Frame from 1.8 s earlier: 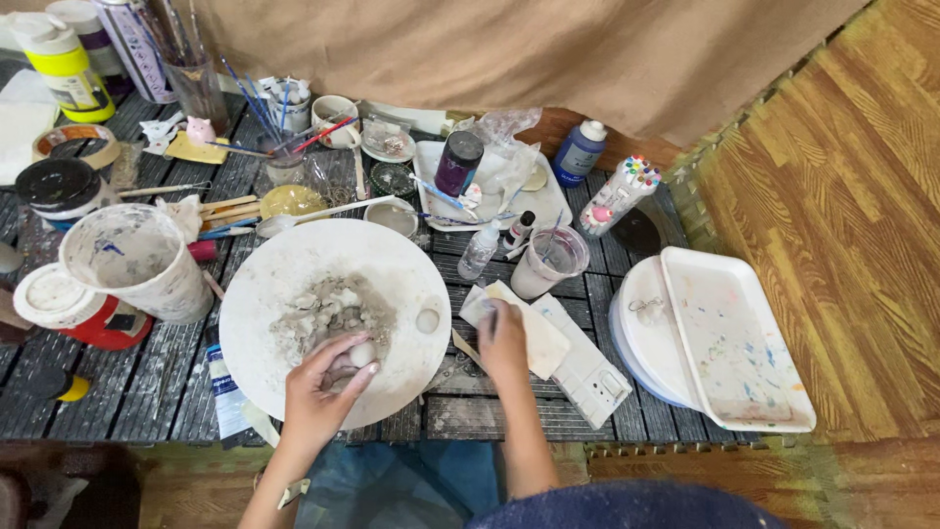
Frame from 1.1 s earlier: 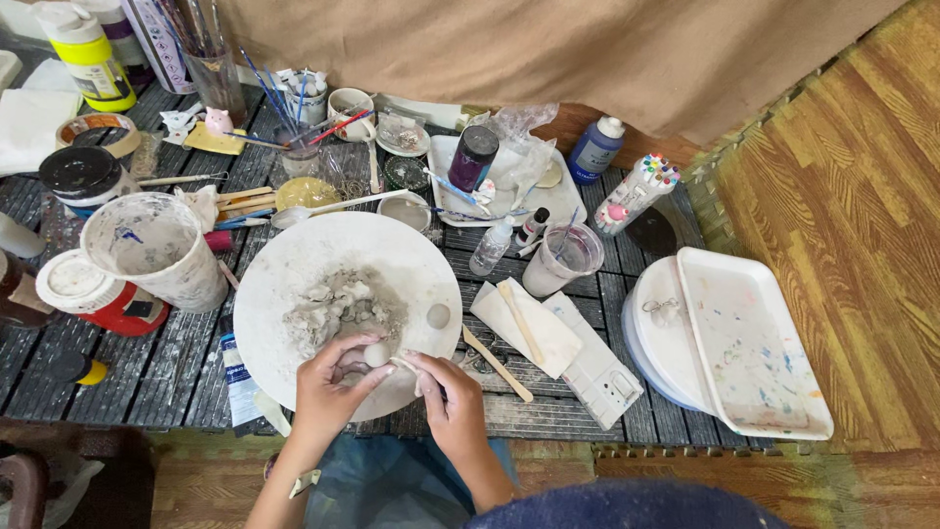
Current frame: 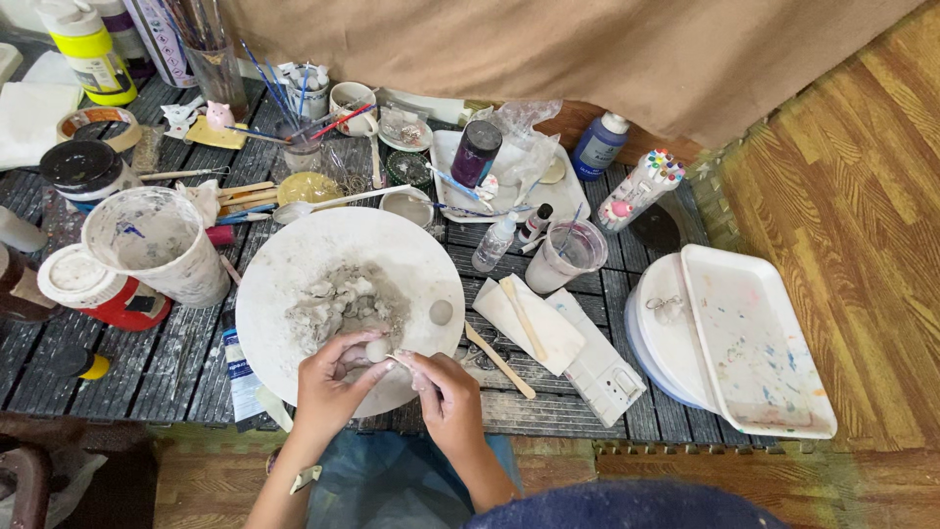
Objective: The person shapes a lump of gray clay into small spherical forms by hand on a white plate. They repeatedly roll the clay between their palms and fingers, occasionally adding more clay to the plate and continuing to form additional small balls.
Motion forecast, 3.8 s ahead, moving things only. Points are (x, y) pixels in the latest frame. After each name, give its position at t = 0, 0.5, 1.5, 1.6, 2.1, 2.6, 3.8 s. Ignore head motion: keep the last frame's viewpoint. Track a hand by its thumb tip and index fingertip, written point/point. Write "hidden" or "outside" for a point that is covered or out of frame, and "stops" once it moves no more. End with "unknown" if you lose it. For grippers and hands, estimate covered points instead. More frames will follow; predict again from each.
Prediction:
thin blue-handled sculpting tool: (411, 366) (415, 360) (411, 366) (409, 366) (417, 360) (417, 360) (432, 355)
right hand: (420, 371)/(407, 351) (421, 371)/(412, 352) (417, 369)/(407, 355) (417, 367)/(407, 353) (422, 365)/(413, 351) (423, 368)/(413, 354) (436, 359)/(428, 347)

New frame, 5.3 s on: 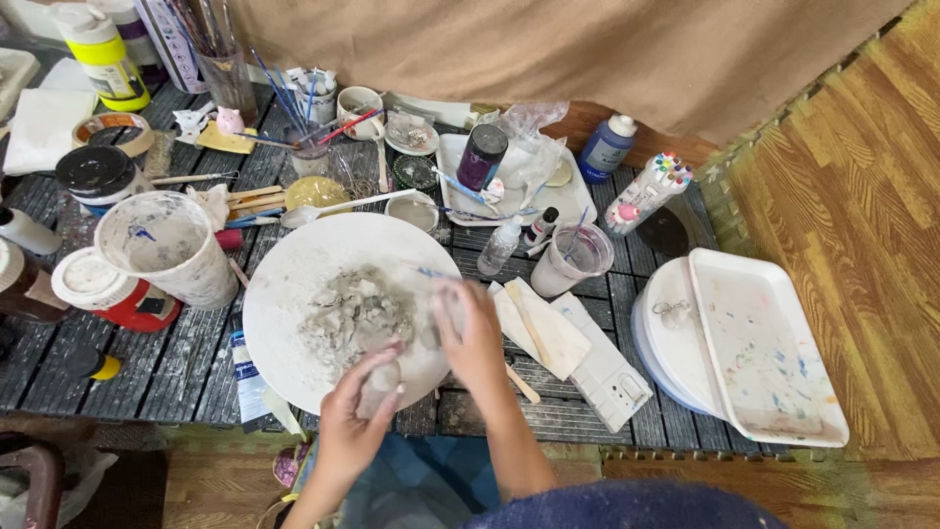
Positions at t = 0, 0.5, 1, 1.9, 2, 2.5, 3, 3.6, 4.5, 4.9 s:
hand-rolled gray clay ball: (383, 378) hidden hidden hidden hidden (404, 419) (424, 388) (405, 393) (412, 409) (416, 404)
left hand: (402, 391)/(393, 350) (364, 356)/(410, 322) (344, 385)/(411, 339) (327, 363)/(386, 296) (277, 519)/(277, 405) (324, 407)/(385, 318) (421, 431)/(410, 367) (413, 402)/(392, 368) (421, 443)/(414, 381) (418, 438)/(422, 381)
right hand: (438, 308)/(444, 288) (383, 426)/(389, 389) (371, 438)/(368, 339) (362, 518)/(357, 395) outside/(339, 429) (419, 429)/(431, 330) (410, 406)/(468, 336) (408, 410)/(412, 370) (428, 409)/(412, 385) (418, 421)/(406, 400)

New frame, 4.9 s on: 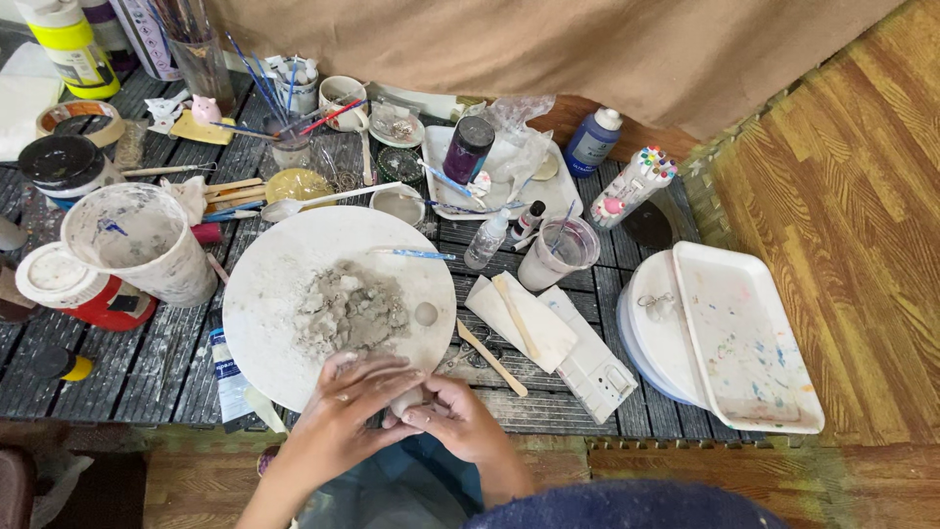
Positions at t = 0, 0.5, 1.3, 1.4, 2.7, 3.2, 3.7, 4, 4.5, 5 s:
left hand: (410, 432)/(413, 375) (412, 428)/(421, 374) (422, 419)/(407, 366) (417, 418)/(413, 371) (415, 423)/(418, 376) (424, 416)/(422, 369) (417, 418)/(421, 375) (421, 409)/(418, 371) (425, 417)/(420, 373) (422, 423)/(413, 372)
right hand: (409, 415)/(397, 394) (414, 416)/(406, 384) (435, 391)/(407, 377) (421, 406)/(401, 379) (410, 412)/(407, 381) (424, 401)/(411, 385) (412, 414)/(407, 391) (412, 405)/(410, 383) (420, 394)/(411, 383) (418, 414)/(405, 388)

